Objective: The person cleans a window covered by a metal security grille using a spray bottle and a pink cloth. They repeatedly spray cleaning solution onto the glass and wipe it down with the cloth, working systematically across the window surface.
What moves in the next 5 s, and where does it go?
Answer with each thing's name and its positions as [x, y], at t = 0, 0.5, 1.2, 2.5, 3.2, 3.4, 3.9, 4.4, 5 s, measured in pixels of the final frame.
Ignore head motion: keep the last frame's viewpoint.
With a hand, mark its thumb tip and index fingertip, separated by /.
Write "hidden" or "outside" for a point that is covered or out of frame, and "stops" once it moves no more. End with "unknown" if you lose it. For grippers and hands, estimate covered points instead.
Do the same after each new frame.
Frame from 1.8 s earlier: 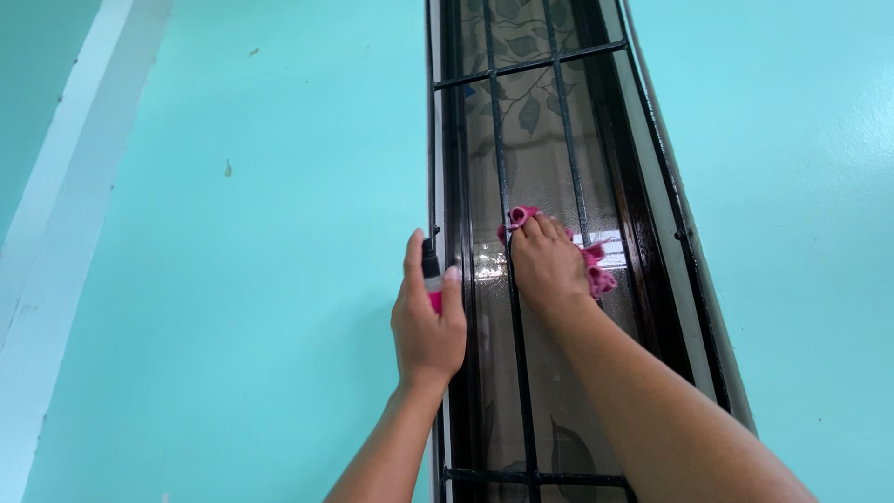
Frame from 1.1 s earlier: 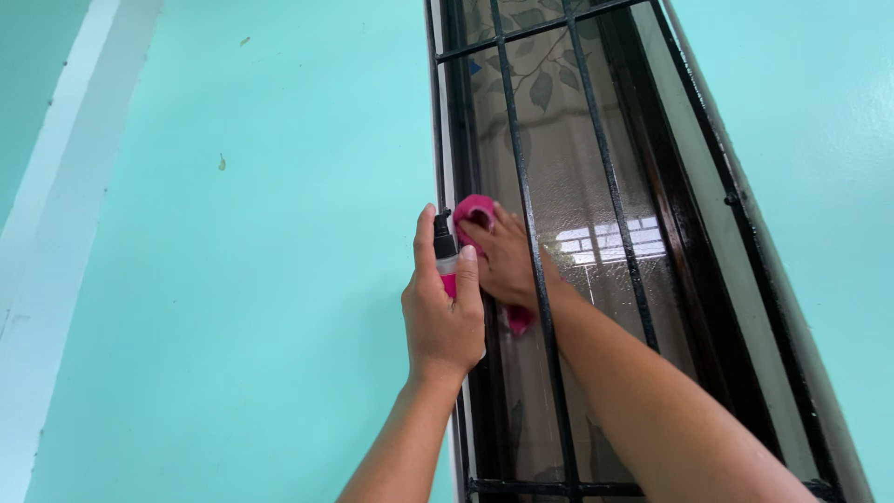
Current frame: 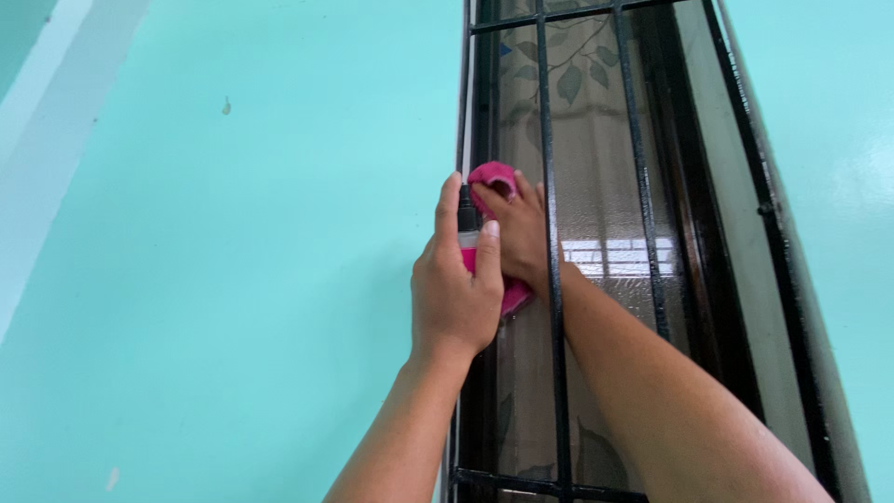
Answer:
spray bottle with pink liquid: [468, 247] [479, 247] [479, 245] [488, 245] [496, 249] [508, 254] [519, 253] [511, 251] [510, 253]
pink cloth: [503, 231] [523, 347] [513, 242] [602, 211] [677, 185] [630, 247] [630, 204] [662, 213] [663, 173]
left hand: [491, 226]/[450, 176] [503, 224]/[464, 168] [500, 223]/[463, 173] [510, 228]/[473, 175] [517, 231]/[481, 180] [527, 241]/[496, 181] [530, 248]/[498, 201] [522, 246]/[486, 199] [520, 249]/[485, 203]
right hand: [472, 228]/[475, 182] [479, 309]/[479, 280] [482, 242]/[502, 186] [572, 198]/[587, 172] [698, 137]/[697, 128] [655, 199]/[644, 187] [597, 181]/[629, 131] [649, 190]/[655, 151] [642, 157]/[659, 113]

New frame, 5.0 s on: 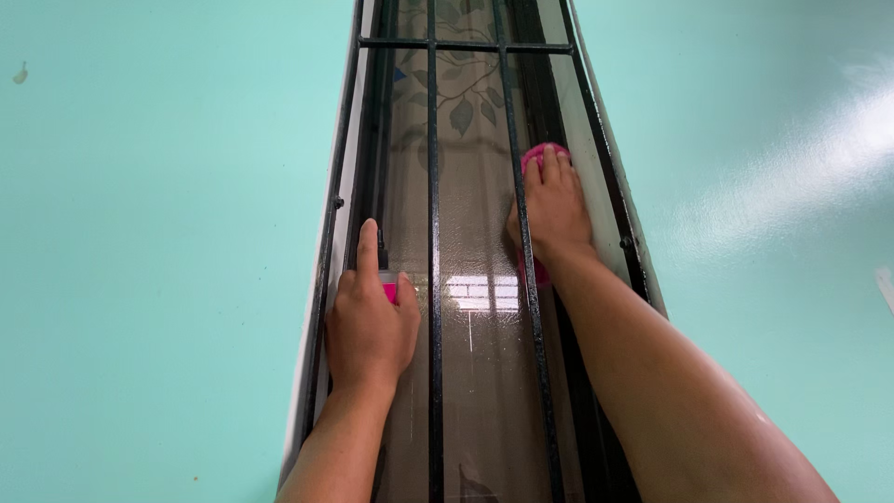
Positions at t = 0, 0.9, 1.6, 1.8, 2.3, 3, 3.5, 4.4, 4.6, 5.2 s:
spray bottle with pink liquid: [388, 284] [392, 289] [392, 291] [398, 298] [406, 299] [400, 299] [393, 299] [395, 299] [403, 291] [397, 201]
pink cloth: [542, 210] [475, 241] [529, 302] [524, 324] [488, 321] [512, 213] [476, 241] [535, 290] [532, 268] [505, 182]
left hand: [400, 279]/[362, 226] [405, 284]/[366, 230] [404, 283]/[362, 230] [410, 287]/[371, 234] [419, 285]/[386, 232] [413, 289]/[372, 233] [412, 283]/[367, 231] [414, 285]/[370, 235] [418, 283]/[383, 232] [416, 196]/[381, 153]
right hand: [523, 193]/[537, 154] [451, 216]/[451, 181] [516, 281]/[541, 236] [499, 300]/[529, 250] [452, 305]/[462, 253] [501, 199]/[525, 160] [465, 236]/[457, 191] [502, 276]/[531, 234] [490, 258]/[526, 211] [470, 172]/[498, 132]

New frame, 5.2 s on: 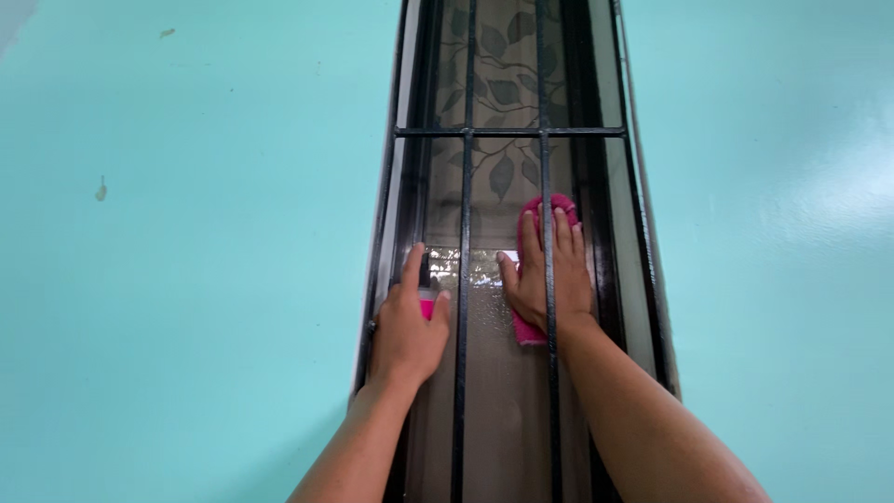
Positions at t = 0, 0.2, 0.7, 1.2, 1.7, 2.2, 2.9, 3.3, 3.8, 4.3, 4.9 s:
spray bottle with pink liquid: [426, 300] [432, 294] [423, 266] [433, 273] [433, 232] [433, 247] [428, 118] [423, 126] [428, 127] [438, 138] [428, 137]
pink cloth: [539, 267] [538, 248] [515, 239] [493, 250] [529, 234] [560, 296] [563, 264] [525, 204] [522, 286] [537, 221] [523, 279]
left hand: [445, 297]/[413, 248] [448, 290]/[418, 239] [438, 259]/[403, 217] [444, 272]/[418, 221] [449, 229]/[427, 177] [445, 243]/[419, 195] [442, 119]/[423, 59] [435, 125]/[416, 80] [437, 127]/[420, 84] [442, 140]/[430, 95] [432, 140]/[422, 95]
right hand: [503, 257]/[535, 211] [503, 241]/[529, 194] [493, 240]/[488, 203] [475, 250]/[462, 216] [524, 230]/[509, 192] [554, 301]/[547, 251] [566, 260]/[551, 221] [564, 147]/[539, 167] [553, 216]/[546, 248] [567, 148]/[556, 179] [552, 212]/[544, 243]

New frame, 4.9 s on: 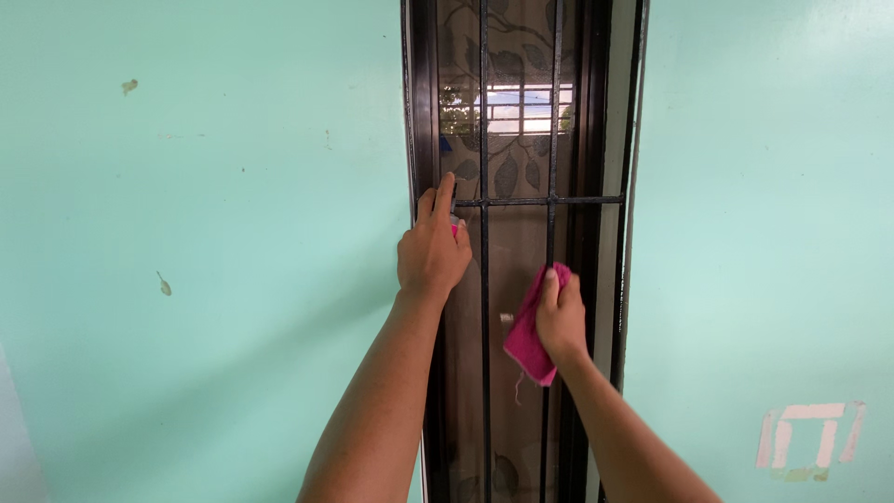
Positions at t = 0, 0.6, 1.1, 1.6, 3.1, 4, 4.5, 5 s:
pink cloth: [532, 327] [536, 364] [540, 372] [499, 244] [512, 273] [550, 238] [549, 223] [538, 237]
right hand: [556, 275]/[547, 287] [566, 307]/[543, 316] [539, 343]/[546, 336] [492, 217]/[503, 203] [522, 224]/[513, 251] [558, 228]/[548, 188] [551, 205]/[571, 168] [524, 229]/[497, 191]

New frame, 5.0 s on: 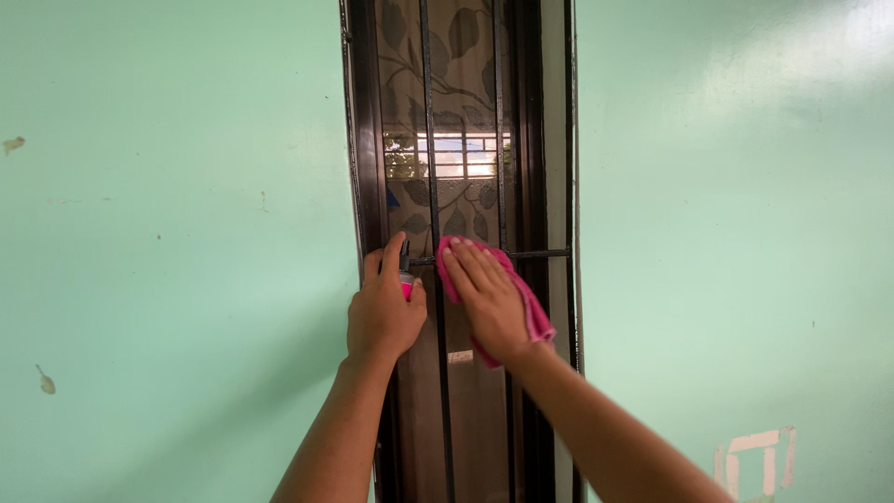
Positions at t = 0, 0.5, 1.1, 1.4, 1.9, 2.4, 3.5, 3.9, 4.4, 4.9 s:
pink cloth: [492, 296] [508, 266] [472, 218] [476, 230] [503, 246] [491, 265] [541, 268] [553, 351] [547, 369] [544, 315]
right hand: [477, 287]/[448, 251] [525, 257]/[521, 219] [493, 176]/[501, 168] [489, 206]/[512, 158] [526, 224]/[531, 219] [493, 263]/[506, 247] [558, 275]/[544, 239] [558, 366]/[545, 344] [554, 376]/[547, 353] [544, 331]/[537, 310]

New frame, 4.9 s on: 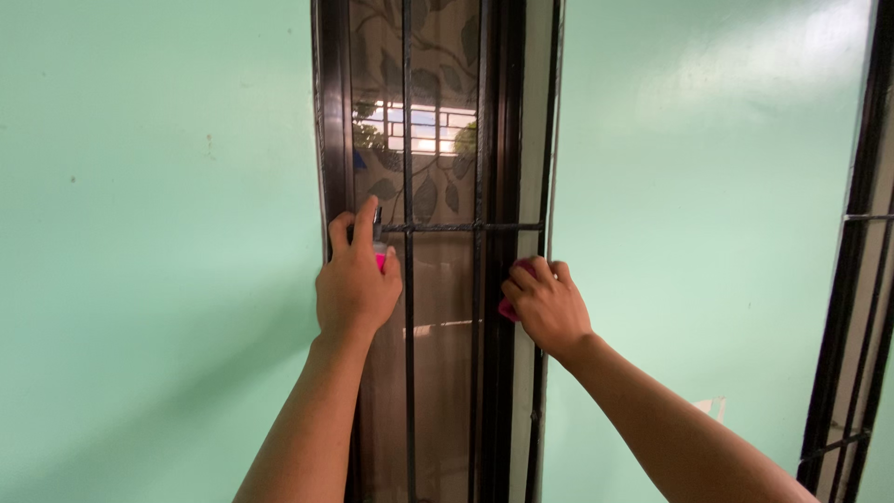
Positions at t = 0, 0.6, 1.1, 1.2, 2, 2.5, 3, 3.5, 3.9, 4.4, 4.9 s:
pink cloth: [517, 289] [520, 325] [514, 330] [510, 310] [438, 314] [416, 303] [446, 196] [420, 274] [441, 204] [422, 305] [484, 193]
right hand: [516, 305]/[509, 284] [530, 349]/[515, 327] [524, 338]/[511, 315] [517, 313]/[499, 285] [412, 336]/[413, 285] [396, 335]/[381, 279] [410, 207]/[431, 146] [386, 309]/[376, 256] [409, 227]/[414, 166] [413, 331]/[385, 294] [489, 218]/[497, 171]

